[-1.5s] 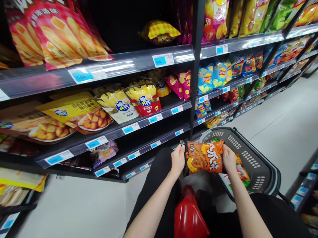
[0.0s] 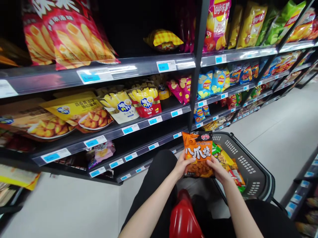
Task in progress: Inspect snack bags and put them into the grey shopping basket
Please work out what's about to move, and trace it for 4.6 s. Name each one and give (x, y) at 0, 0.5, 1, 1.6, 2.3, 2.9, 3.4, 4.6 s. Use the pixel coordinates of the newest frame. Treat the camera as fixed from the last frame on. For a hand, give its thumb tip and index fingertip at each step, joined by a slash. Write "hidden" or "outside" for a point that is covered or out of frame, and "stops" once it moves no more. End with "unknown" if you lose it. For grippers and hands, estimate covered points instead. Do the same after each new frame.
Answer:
orange snack bag: (198, 155) (198, 153) (191, 149) (192, 151) (195, 152) (198, 158) (199, 160) (205, 157)
left hand: (196, 160)/(195, 149) (194, 158)/(191, 143) (192, 157)/(189, 143) (190, 155)/(189, 145) (195, 157)/(194, 150) (199, 158)/(197, 156) (199, 159)/(199, 156) (201, 168)/(199, 153)
right hand: (207, 160)/(203, 152) (200, 161)/(200, 153) (195, 158)/(195, 150) (199, 158)/(199, 145) (197, 162)/(200, 148) (201, 158)/(200, 156) (202, 160)/(201, 158) (210, 161)/(209, 154)

